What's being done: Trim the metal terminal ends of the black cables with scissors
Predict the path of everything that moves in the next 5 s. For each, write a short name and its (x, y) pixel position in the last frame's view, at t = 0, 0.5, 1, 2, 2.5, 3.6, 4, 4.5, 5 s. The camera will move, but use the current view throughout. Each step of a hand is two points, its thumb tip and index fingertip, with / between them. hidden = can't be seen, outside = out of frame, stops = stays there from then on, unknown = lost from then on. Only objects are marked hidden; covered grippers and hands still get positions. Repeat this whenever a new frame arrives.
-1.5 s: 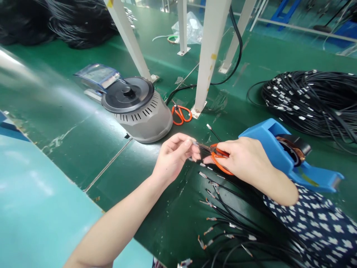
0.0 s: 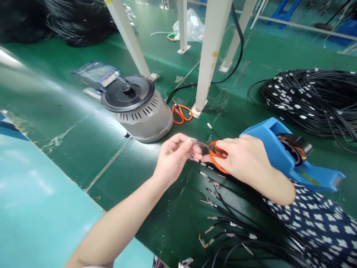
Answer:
orange-handled scissors: (213, 153) (212, 153) (218, 149) (226, 140) (228, 153) (214, 160) (215, 161) (218, 162) (224, 166)
left hand: (193, 139)/(192, 146) (197, 140)/(192, 148) (195, 140)/(195, 144) (190, 145)/(194, 143) (199, 147)/(202, 142) (200, 145)/(195, 146) (200, 145)/(196, 145) (201, 146)/(196, 146) (203, 149)/(198, 148)
right hand: (209, 151)/(223, 155) (208, 153)/(218, 159) (200, 157)/(203, 155) (224, 141)/(226, 142) (213, 159)/(216, 158) (207, 159)/(220, 162) (205, 166)/(226, 168) (206, 170)/(229, 171) (210, 173)/(222, 179)

